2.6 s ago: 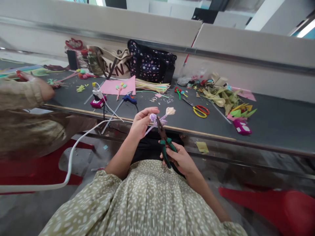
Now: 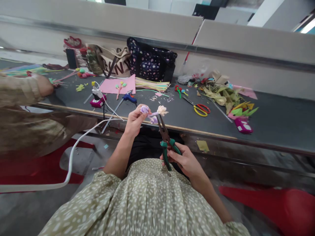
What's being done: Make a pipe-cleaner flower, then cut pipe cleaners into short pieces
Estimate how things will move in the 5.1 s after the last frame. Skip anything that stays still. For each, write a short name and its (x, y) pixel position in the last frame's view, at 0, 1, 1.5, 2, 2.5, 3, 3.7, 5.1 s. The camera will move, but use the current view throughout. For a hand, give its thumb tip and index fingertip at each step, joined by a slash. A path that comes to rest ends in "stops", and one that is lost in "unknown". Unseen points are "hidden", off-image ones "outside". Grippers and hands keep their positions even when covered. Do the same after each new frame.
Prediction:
purple and cream pipe-cleaner flower: (153, 114) (156, 119) (156, 119) (154, 119) (153, 119) (153, 124) (154, 125) (151, 125)
green-handled pliers: (166, 140) (164, 140) (165, 140) (164, 140) (173, 140) (166, 141) stops
left hand: (147, 113)/(150, 114) (152, 117)/(154, 117) (152, 117)/(154, 118) (150, 115)/(153, 115) (149, 114)/(149, 114) (151, 117)/(152, 117) (152, 118)/(152, 118) (152, 119)/(153, 120)
right hand: (168, 151)/(163, 146) (165, 150)/(160, 145) (166, 150)/(160, 145) (165, 152)/(160, 147) (175, 152)/(168, 147) (168, 153)/(164, 150) stops

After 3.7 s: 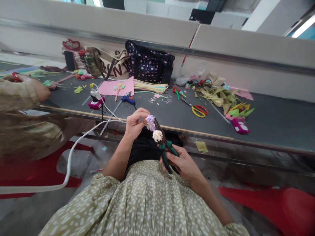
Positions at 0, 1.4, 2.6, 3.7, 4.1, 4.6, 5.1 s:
purple and cream pipe-cleaner flower: (153, 127) (150, 127) (150, 119) (151, 107) (153, 105) (154, 111) (157, 112)
green-handled pliers: (164, 142) (164, 142) (167, 138) (167, 134) stops
left hand: (150, 120)/(151, 119) (150, 121)/(152, 121) (149, 114)/(148, 114) (154, 111)/(149, 109) (156, 109)/(151, 107) (157, 113)/(154, 112) (155, 114)/(156, 109)
right hand: (166, 153)/(160, 150) (165, 153)/(159, 147) (168, 149)/(162, 144) (168, 145)/(165, 141) stops

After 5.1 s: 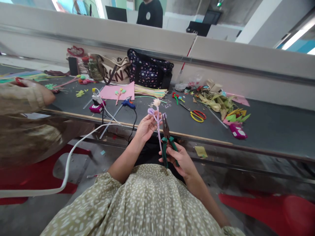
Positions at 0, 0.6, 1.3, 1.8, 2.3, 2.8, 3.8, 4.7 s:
purple and cream pipe-cleaner flower: (157, 116) (153, 118) (151, 118) (151, 119) (153, 120) stops
green-handled pliers: (167, 136) (164, 138) (161, 142) (162, 143) (163, 141) stops
left hand: (155, 118)/(156, 113) (154, 115)/(152, 114) (153, 117)/(151, 120) (153, 119)/(151, 120) stops
right hand: (167, 148)/(165, 143) (165, 149)/(161, 144) (162, 153)/(156, 148) (163, 152)/(157, 148) (163, 153)/(158, 147) (163, 152)/(159, 147) (165, 153)/(160, 147) (166, 153)/(161, 148)

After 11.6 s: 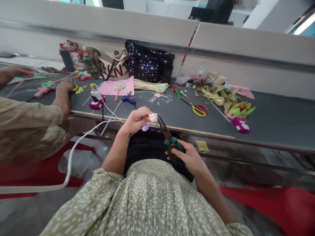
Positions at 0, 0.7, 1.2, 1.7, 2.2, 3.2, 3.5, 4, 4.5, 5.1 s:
purple and cream pipe-cleaner flower: (151, 121) (143, 105) (144, 100) (145, 89) (154, 87) (172, 78) (177, 81) (171, 80) (171, 80) (162, 78)
green-handled pliers: (170, 139) (176, 121) (175, 112) (175, 105) (177, 100) stops
left hand: (152, 118)/(153, 120) (143, 98)/(143, 99) (140, 87)/(142, 87) (141, 81)/(143, 78) (151, 82)/(151, 79) (166, 93)/(166, 96) (164, 98)/(165, 101) (165, 94)/(165, 95) (164, 92)/(164, 93) (162, 93)/(163, 94)
right hand: (171, 149)/(169, 147) (175, 125)/(177, 126) (176, 115)/(178, 115) (177, 108)/(177, 111) (178, 103)/(178, 104) (167, 85)/(167, 88) (169, 87)/(168, 89) (166, 88)/(166, 90) (165, 87)/(165, 90) (163, 88)/(164, 90)

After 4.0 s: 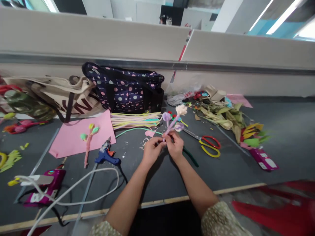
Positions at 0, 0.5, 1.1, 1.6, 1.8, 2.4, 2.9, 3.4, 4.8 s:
purple and cream pipe-cleaner flower: (172, 124) (172, 125) (157, 123) (165, 120) (162, 124) (173, 126) (155, 143) (35, 134) (35, 134)
left hand: (165, 143)/(166, 143) (164, 142)/(164, 142) (161, 142)/(163, 144) (165, 142)/(165, 143) (165, 145)/(165, 142) (169, 145)/(165, 145) (148, 136)/(148, 138) (99, 122)/(92, 121) (125, 133)/(119, 132)
right hand: (166, 135)/(165, 136) (165, 137)/(165, 139) (162, 138)/(163, 140) (165, 138)/(165, 139) (166, 138)/(166, 139) (169, 134)/(168, 137) (173, 132)/(168, 137) (170, 133)/(165, 138) (152, 138)/(150, 136)

